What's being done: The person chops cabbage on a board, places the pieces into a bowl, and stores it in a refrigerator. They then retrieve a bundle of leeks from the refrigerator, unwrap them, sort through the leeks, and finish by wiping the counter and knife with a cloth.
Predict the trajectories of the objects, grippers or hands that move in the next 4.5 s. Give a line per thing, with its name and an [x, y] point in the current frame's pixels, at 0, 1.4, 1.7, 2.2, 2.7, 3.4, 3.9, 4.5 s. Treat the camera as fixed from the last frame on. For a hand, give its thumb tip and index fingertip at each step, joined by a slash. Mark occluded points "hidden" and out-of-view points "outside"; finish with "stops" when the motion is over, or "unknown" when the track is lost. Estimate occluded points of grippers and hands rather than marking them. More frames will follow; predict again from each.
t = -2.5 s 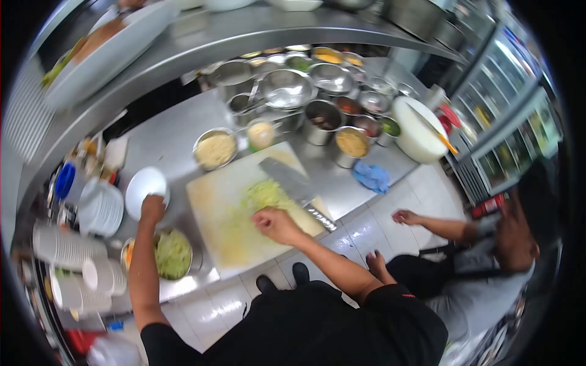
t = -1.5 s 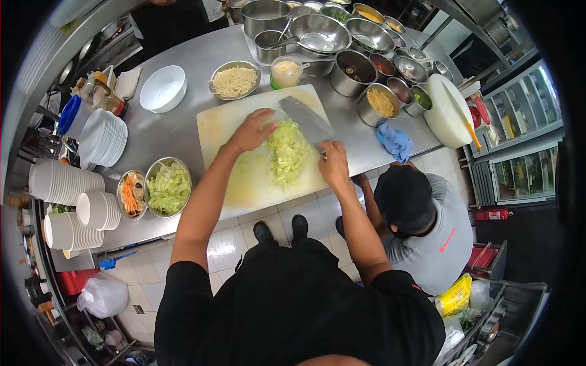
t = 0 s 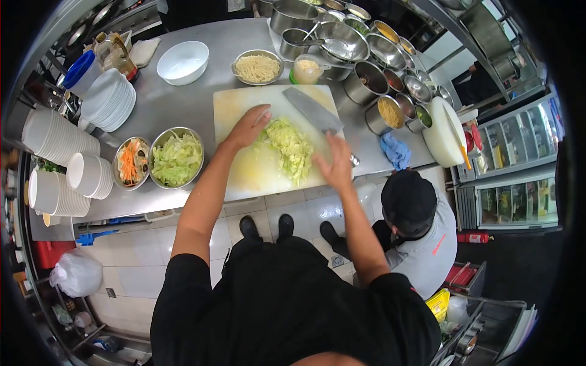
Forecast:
pile of chopped cabbage: [289, 148] [179, 122] [170, 126] [171, 141] hidden hidden hidden hidden
left hand: [268, 114]/[268, 104] [168, 112]/[171, 109] [164, 116]/[164, 115] [153, 141]/[154, 135] [179, 155]/[162, 140] [186, 152]/[167, 131] [164, 144]/[137, 128] [162, 173]/[161, 173]
right hand: [314, 154]/[329, 134] [180, 106]/[179, 102] [176, 108]/[173, 108] [164, 136]/[166, 128] [180, 169]/[166, 141] [181, 117]/[174, 120] [275, 118]/[272, 115] [262, 143]/[265, 131]

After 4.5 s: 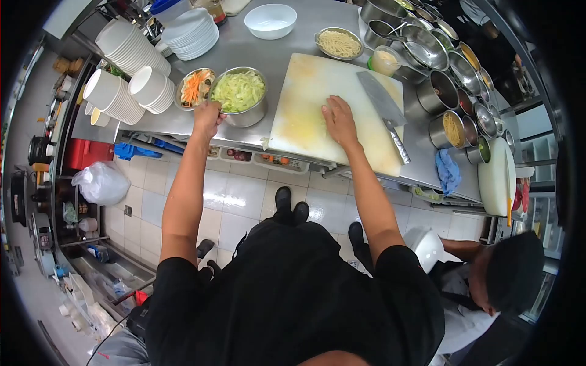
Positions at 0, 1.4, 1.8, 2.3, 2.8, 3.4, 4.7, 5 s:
steel pot of cabbage: [239, 94] [249, 172] [239, 173] [218, 176] [166, 160] [397, 188] [487, 281] [493, 286]
left hand: [221, 102]/[221, 102] [232, 173]/[228, 174] [212, 174]/[210, 174] [194, 169]/[196, 167] [142, 140]/[154, 135] [407, 173]/[416, 171] [499, 277]/[500, 276] [505, 285]/[507, 282]
right hand: [324, 107]/[330, 98] [231, 165]/[234, 162] [249, 79]/[249, 77] [198, 145]/[204, 147] [301, 153]/[297, 144] [462, 246]/[477, 227] [491, 299]/[489, 297] [495, 299]/[495, 299]

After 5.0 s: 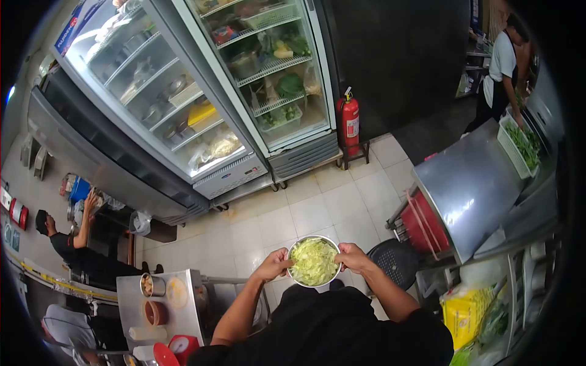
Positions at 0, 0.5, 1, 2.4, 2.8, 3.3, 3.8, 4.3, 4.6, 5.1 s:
steel pot of cabbage: [314, 262] [355, 168] [381, 135] [319, 119] [317, 123] [317, 122] [316, 125] hidden hidden hidden
glass refrigerator door: [270, 69] [270, 69] [260, 63] [212, 172] [206, 180] [207, 176] [215, 164] [208, 166] [200, 157] [188, 143]
left hand: [295, 258]/[287, 259] [314, 134]/[314, 134] [341, 81]/[340, 80] [291, 204]/[283, 212] [284, 223]/[275, 229] [286, 221]/[275, 228] [293, 212]/[282, 216] [292, 217]/[283, 224] [291, 211]/[284, 217] [286, 201]/[279, 213]
right hand: [335, 259]/[335, 256] [368, 175]/[369, 173] [386, 144]/[388, 144] [323, 122]/[324, 122] [322, 119]/[325, 118] [323, 116]/[324, 116] [325, 117]/[324, 117] [324, 128]/[324, 130] [298, 97]/[298, 95] [288, 77]/[291, 71]

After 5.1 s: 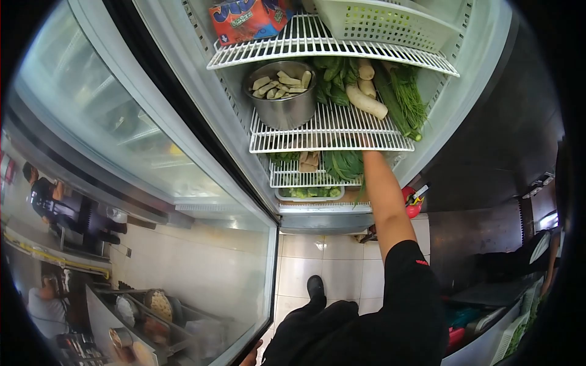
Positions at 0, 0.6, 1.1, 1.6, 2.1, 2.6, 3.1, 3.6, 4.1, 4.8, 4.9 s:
glass refrigerator door: [142, 220] [156, 228] [159, 249] [177, 263] [458, 287] [479, 341] hidden hidden hidden hidden hidden
bundle of leeks: [344, 160] [342, 162] [340, 181] [378, 306] outside outside outside outside outside stops
brown wrapping paper: hidden [339, 140] [340, 159] [382, 283] [463, 351] outside outside stops
left hand: [262, 337]/[251, 332] [266, 334]/[256, 330] [271, 339]/[260, 334] [284, 347]/[276, 338] [399, 351]/[387, 355] outside outside outside outside outside outside
right hand: [347, 121]/[356, 110] [351, 125]/[357, 117] [344, 166]/[340, 172] [397, 333]/[391, 310] outside unknown

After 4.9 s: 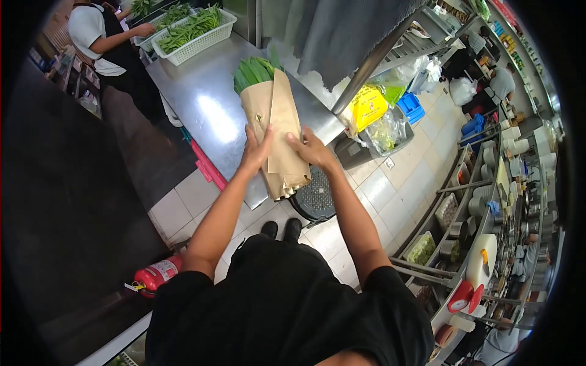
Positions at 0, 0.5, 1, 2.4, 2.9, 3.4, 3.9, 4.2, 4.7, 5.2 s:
bundle of leeks: [272, 126] [285, 114] [291, 106] [273, 116] stops
brown wrapping paper: [276, 135] [286, 120] [293, 115] [304, 129] [315, 127] stops
blue cloth: [494, 208] [494, 208] [494, 208] [494, 208] [494, 208] [494, 208] [494, 208] [494, 208] [497, 187] [491, 157]
left hand: [272, 122]/[250, 121] [273, 111]/[256, 108] [294, 114]/[270, 107] [235, 126]/[235, 110] [219, 126]/[206, 114] [421, 215]/[427, 191] [436, 208]/[435, 207] [426, 187]/[427, 184] [490, 170]/[487, 173] [494, 155]/[492, 158]
right hand: [292, 135]/[306, 127] [312, 113]/[308, 118] [322, 98]/[310, 103] [341, 124]/[336, 129] [380, 161]/[390, 154] [432, 192]/[424, 173] [454, 203]/[457, 201] [489, 197]/[491, 199] [498, 189]/[499, 189] [503, 184]/[505, 189]

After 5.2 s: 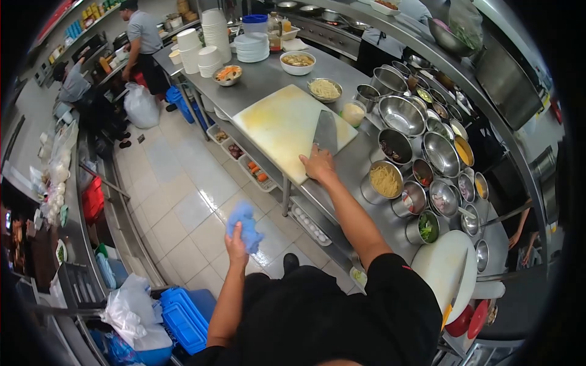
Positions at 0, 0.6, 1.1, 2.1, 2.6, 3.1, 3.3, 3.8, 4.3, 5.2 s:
steel-handled cleaver: [324, 137] [262, 148] [208, 183] [362, 253] [454, 260] [454, 264] [454, 262] [454, 262] [454, 262] hidden
blue cloth: [244, 227] [218, 142] [201, 144] [221, 149] [348, 162] [353, 183] [361, 200] [400, 259] [382, 220] [318, 150]
orange-handled knife: [454, 295] [454, 295] [454, 295] [454, 295] [454, 295] [454, 295] [458, 282] [464, 292] [412, 183] [282, 108]
left hand: [240, 221]/[245, 215] [227, 152]/[216, 129] [202, 144]/[197, 130] [217, 136]/[236, 137] [346, 165]/[346, 149] [344, 192]/[351, 179] [354, 211]/[360, 196] [381, 268]/[393, 265] [359, 243]/[373, 230] [205, 120]/[206, 119]
right hand: [306, 157]/[316, 145] [258, 167]/[260, 164] [208, 197]/[209, 194] [361, 270]/[354, 281] [441, 282]/[452, 275] [448, 285]/[454, 283] [450, 307]/[455, 307] [451, 315]/[457, 316] [417, 230]/[428, 227] [289, 98]/[292, 101]

